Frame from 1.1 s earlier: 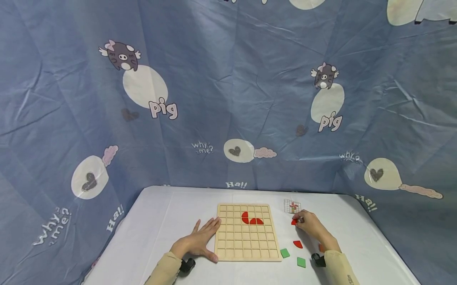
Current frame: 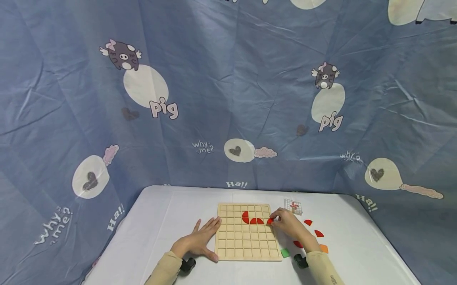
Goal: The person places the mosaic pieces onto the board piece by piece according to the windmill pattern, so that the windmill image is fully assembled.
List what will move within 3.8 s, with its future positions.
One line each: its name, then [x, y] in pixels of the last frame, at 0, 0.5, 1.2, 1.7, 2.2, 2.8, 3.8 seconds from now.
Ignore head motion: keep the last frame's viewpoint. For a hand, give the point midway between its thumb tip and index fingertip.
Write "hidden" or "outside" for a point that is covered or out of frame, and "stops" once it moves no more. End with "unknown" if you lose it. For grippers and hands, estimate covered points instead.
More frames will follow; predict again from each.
red quarter-circle mosaic piece: [270, 222] [255, 224] [243, 226] [239, 227] stops
right hand: [266, 221] [250, 224] [239, 225] [235, 226] [234, 226] [234, 225] [268, 219]

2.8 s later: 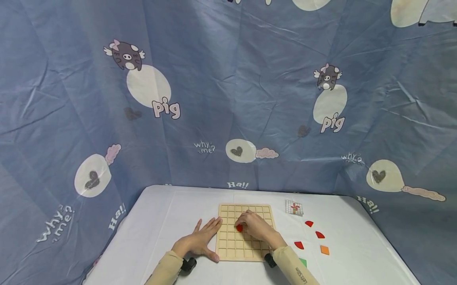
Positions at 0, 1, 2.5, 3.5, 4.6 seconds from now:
right hand: [235, 226] [269, 220] [261, 223] [234, 228] [261, 209]

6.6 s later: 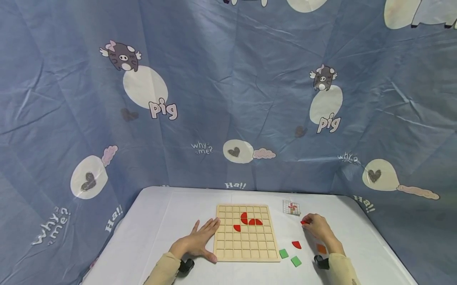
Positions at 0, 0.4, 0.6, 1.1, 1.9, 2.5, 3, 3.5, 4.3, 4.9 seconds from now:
red quarter-circle mosaic piece: [304, 222] [303, 224] [302, 225] [301, 227] [302, 225] [294, 224] [265, 224] [248, 227] [244, 227] [243, 228]
right hand: [298, 225] [297, 225] [297, 225] [298, 223] [297, 226] [289, 226] [258, 225] [243, 228] [238, 229] [239, 228]

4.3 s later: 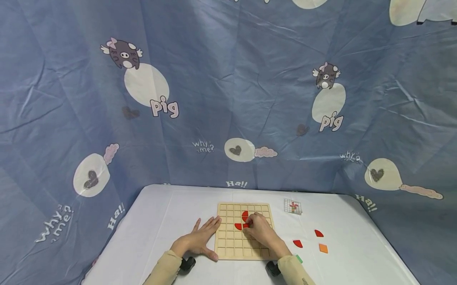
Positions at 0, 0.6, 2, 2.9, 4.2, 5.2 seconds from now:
red quarter-circle mosaic piece: [298, 243] [298, 243] [298, 243] [297, 242] [290, 228] [291, 227]
right hand: [240, 227] [240, 227] [288, 232] [294, 242] [285, 227] [286, 228]

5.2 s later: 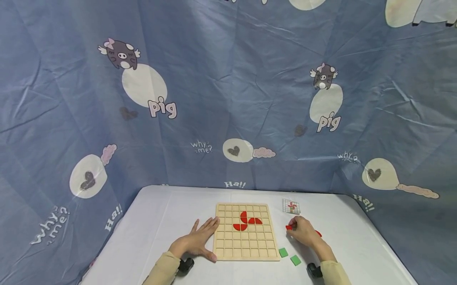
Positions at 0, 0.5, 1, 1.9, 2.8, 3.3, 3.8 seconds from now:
red quarter-circle mosaic piece: [289, 227] [288, 228] [289, 227] [275, 223] [254, 227] stops
right hand: [284, 228] [283, 228] [282, 229] [268, 225] [247, 229] stops

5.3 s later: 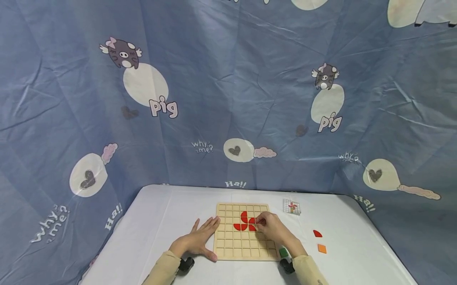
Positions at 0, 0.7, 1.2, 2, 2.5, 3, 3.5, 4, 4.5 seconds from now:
right hand: [252, 224] [286, 231] [310, 234] [314, 236] [312, 235] stops

